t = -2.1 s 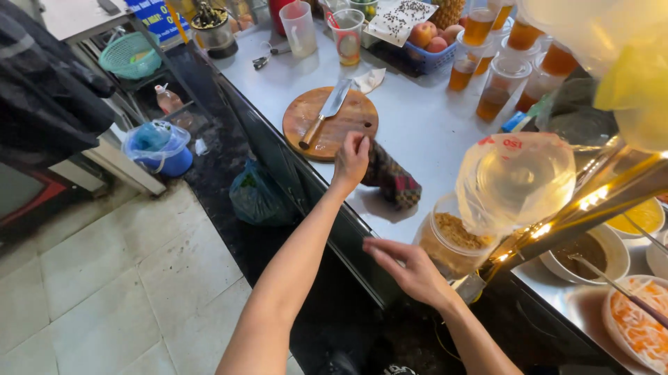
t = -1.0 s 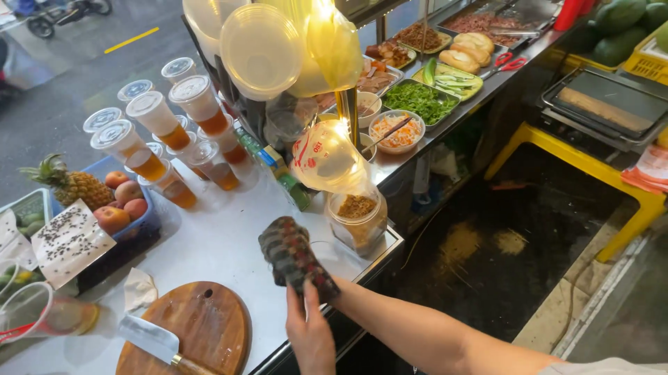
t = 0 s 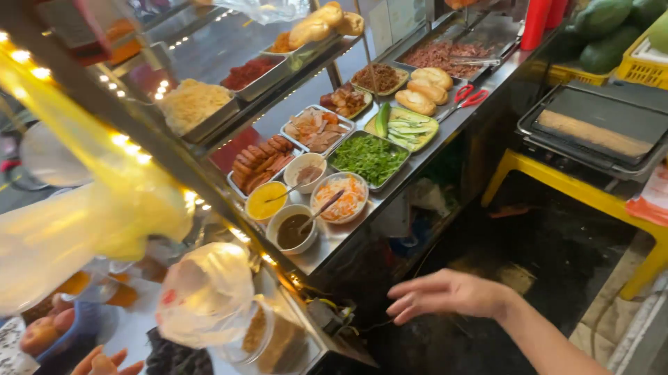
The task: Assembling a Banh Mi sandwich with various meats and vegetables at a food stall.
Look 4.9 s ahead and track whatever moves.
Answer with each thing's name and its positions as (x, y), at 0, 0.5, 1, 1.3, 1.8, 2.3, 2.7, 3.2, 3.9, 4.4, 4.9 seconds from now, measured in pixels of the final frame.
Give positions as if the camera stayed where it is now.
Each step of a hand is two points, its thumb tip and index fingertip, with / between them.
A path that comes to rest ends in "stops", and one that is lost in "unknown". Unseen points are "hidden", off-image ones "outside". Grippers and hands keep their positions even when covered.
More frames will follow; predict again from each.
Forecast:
split baguette roll: (309, 31) (309, 31) (309, 31) (309, 31) (323, 21) (407, 71) (417, 79) (416, 71) (364, 146) stops
metal tongs: (475, 61) (475, 61) (475, 61) (475, 61) (475, 61) (475, 61) (475, 61) (461, 63) (387, 144) (388, 126) (395, 133)
right hand: (417, 316)/(395, 299) (538, 245)/(532, 232) (566, 165)/(562, 159) (540, 127)/(531, 125) (496, 82)/(485, 83) (419, 73)/(408, 51) (438, 65)/(423, 59) (460, 56)/(461, 44) (407, 113)/(394, 110) (402, 98)/(393, 98) (408, 105)/(399, 104)

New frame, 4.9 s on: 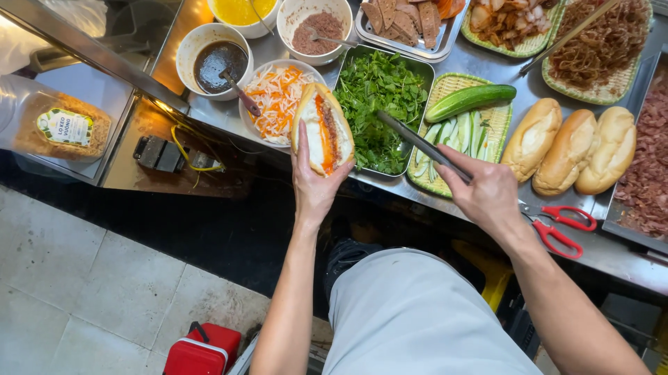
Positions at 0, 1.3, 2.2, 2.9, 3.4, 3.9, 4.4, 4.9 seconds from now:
split baguette roll: (323, 128) (371, 106) (400, 123) (393, 77) (360, 27) (384, 14) (386, 15) outside
metal tongs: (425, 147) (430, 143) (513, 187) (471, 59) (459, 51) (446, 55) (477, 32) (440, 66)
bunch of green herbs: (382, 117) (379, 107) (403, 125) (403, 89) (367, 43) (392, 37) stops
cucumber slice: hidden hidden (479, 150) (393, 87) (358, 37) (382, 29) stops
left hand: (350, 163)/(296, 119) (411, 148)/(341, 99) (428, 167)/(376, 113) (418, 127)/(363, 61) (378, 78)/(334, 8) (400, 65)/outside (406, 65)/outside (407, 53)/outside
right hand: (436, 169)/(441, 148) (448, 175)/(455, 139) (534, 206)/(540, 188) (483, 78)/(499, 55) (453, 56)/(466, 39) (457, 54)/(461, 37) (481, 34)/(493, 19) (456, 60)/(459, 40)

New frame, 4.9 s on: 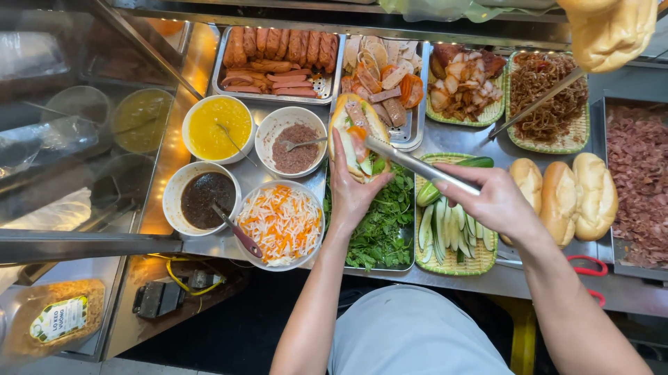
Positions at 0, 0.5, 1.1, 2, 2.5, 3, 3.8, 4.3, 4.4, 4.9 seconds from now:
split baguette roll: (359, 136) (332, 148) (326, 144) (229, 166) (226, 151) (206, 175) (200, 325) (183, 298) (183, 289) (197, 290)
metal tongs: (420, 166) (423, 93) (395, 154) (301, 87) (294, 130) (281, 184) (304, 282) (286, 300) (274, 307) (219, 325)
bunch of green herbs: (376, 164) (351, 170) (313, 171) (248, 172) (248, 168) hidden hidden hidden hidden hidden
cucumber slice: (362, 161) (338, 172) hidden hidden hidden hidden hidden hidden hidden hidden
brown pork roll slice: (356, 115) (326, 125) (322, 121) (216, 140) (214, 125) (184, 149) (171, 308) (160, 277) (163, 268) hidden
orange-edged pork slice: (359, 139) (332, 152) (323, 140) (223, 161) (221, 143) (197, 169) (188, 323) (173, 293) (173, 284) hidden
pale ham strip: hidden (389, 76) (336, 165) (238, 183) (236, 168) (222, 195) (218, 340) (198, 315) (197, 306) (221, 316)
pink sausage strip: hidden hidden hidden (275, 89) (230, 120) (217, 167) (205, 314) (191, 290) (193, 283) (209, 281)
clump of pickled carrot and daikon: hidden hidden hidden hidden hidden hidden hidden (234, 266) (202, 256) (168, 293)
left hand: (391, 177)/(330, 127) (365, 181)/(301, 141) (362, 184)/(296, 136) (270, 198)/(195, 163) (266, 182)/(190, 148) (262, 205)/(165, 184) (253, 335)/(158, 342) (230, 317)/(144, 304) (233, 307)/(143, 296) (256, 314)/(154, 296)
right hand: (442, 185)/(437, 161) (436, 115)/(440, 93) (427, 170)/(414, 148) (320, 94)/(311, 78) (319, 145)/(320, 126) (311, 215)/(309, 178) (332, 292)/(324, 266) (313, 323)/(312, 289) (305, 336)/(306, 298) (256, 344)/(252, 309)

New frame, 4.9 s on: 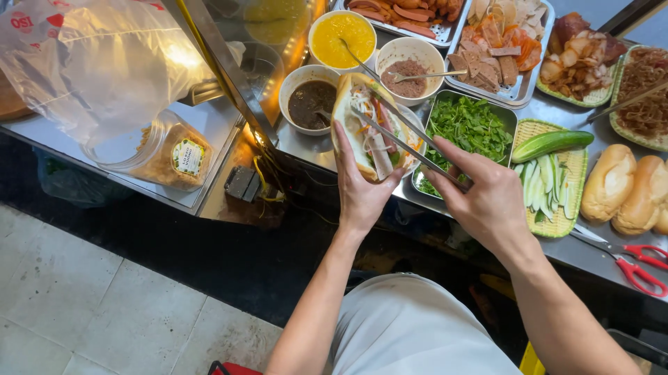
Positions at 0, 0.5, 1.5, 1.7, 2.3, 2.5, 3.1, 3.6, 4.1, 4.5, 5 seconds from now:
split baguette roll: (367, 127) (361, 122) (347, 141) (352, 140) (371, 140) (368, 141) (318, 174) (287, 177) (285, 146) (285, 104) (285, 133)
metal tongs: (411, 141) (427, 168) (447, 149) (447, 152) (424, 150) (445, 144) (474, 168) stops
small ladle with maroon handle: (337, 126) (337, 126) (337, 126) (337, 126) (337, 126) (337, 126) (337, 126) (349, 89) (373, 72) (408, 106) (390, 92)
pale ham strip: (380, 156) hidden hidden hidden hidden hidden (332, 211) (299, 209) (298, 178) stops
pink sausage strip: (382, 120) (371, 109) (358, 134) (363, 134) (383, 129) (382, 134) (331, 165) (297, 167) (296, 137) (296, 132) (296, 123)
clump of pickled carrot and daikon: (361, 109) (359, 122) (346, 141) (351, 140) (372, 150) (371, 150) (323, 186) (291, 188) (289, 157) (290, 153) (290, 147)
clump of pickled carrot and daikon: hidden hidden (402, 118) (403, 122) (366, 113) (361, 122) (310, 155) (279, 158) (278, 130) (276, 81) (273, 112)
left hand: (405, 167)/(333, 118) (398, 162)/(323, 116) (379, 175)/(315, 136) (383, 173)/(319, 133) (408, 179)/(335, 138) (403, 182)/(332, 138) (312, 207)/(286, 167) (279, 210)/(258, 169) (277, 182)/(260, 138) (277, 136)/(260, 99) (277, 188)/(251, 128)
right hand: (430, 173)/(437, 139) (454, 204)/(454, 162) (460, 171)/(463, 149) (465, 173)/(467, 151) (447, 188)/(453, 148) (463, 183)/(472, 151) (391, 170)/(402, 138) (353, 98)/(353, 87) (406, 69)/(403, 68) (460, 101)/(451, 103) (456, 119)/(453, 107)

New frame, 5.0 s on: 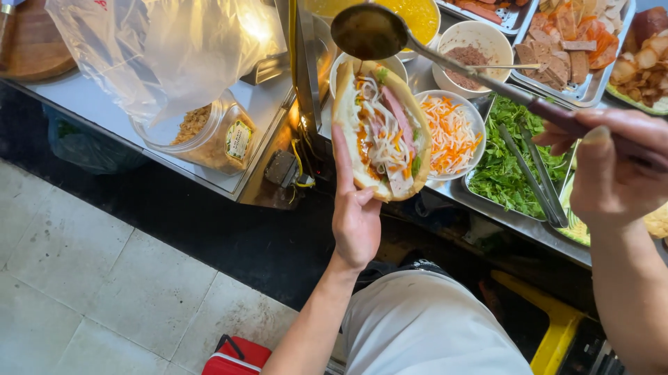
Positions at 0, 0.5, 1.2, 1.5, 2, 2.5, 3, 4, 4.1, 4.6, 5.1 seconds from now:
split baguette roll: (382, 127) (353, 143) (370, 101) (394, 96) (376, 137) (435, 154) outside outside outside outside hidden
small ladle with maroon handle: (496, 86) (435, 92) (511, 80) (512, 101) (477, 93) (542, 154) (597, 204) hidden hidden hidden hidden
pale ham strip: (399, 180) (366, 178) (383, 130) (409, 127) (388, 181) (444, 205) hidden hidden hidden hidden hidden
pink sausage strip: (398, 117) (364, 127) (381, 84) (385, 96) (393, 124) (465, 147) hidden hidden hidden hidden hidden
clump of pickled carrot and daikon: (386, 144) (356, 152) (372, 109) (374, 120) (380, 147) (445, 167) hidden hidden hidden hidden hidden
clump of pickled carrot and daikon: (372, 102) (346, 124) (362, 84) (365, 92) (371, 111) (447, 129) hidden hidden hidden hidden hidden
left hand: (370, 190)/(339, 117) (341, 184)/(315, 131) (360, 141)/(334, 92) (377, 136)/(355, 76) (362, 190)/(341, 121) (417, 197)/(404, 132) outside outside outside outside outside
right hand: (605, 131)/(596, 115) (478, 106)/(471, 98) (585, 100)/(569, 95) (598, 135)/(581, 126) (530, 134)/(526, 117) (474, 155)/(468, 135) outside outside outside outside outside

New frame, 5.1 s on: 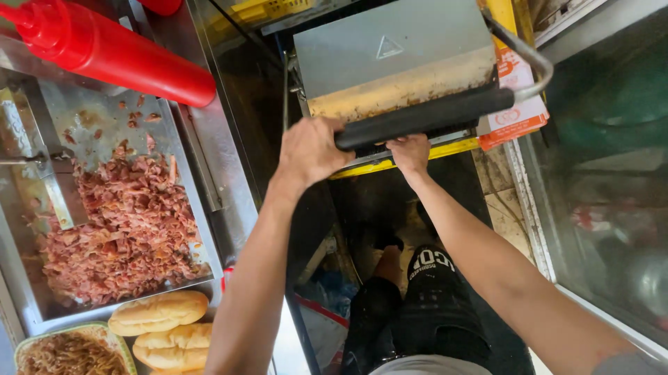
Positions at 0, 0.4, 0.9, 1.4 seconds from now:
sandwich press lid with black handle: (397, 60) (386, 93) (379, 173) hidden
left hand: (349, 158)/(341, 140) (367, 205)/(353, 189) (312, 363)/(298, 335) outside
right hand: (385, 133)/(393, 130) (395, 215)/(390, 210) (315, 276)/(304, 257) outside

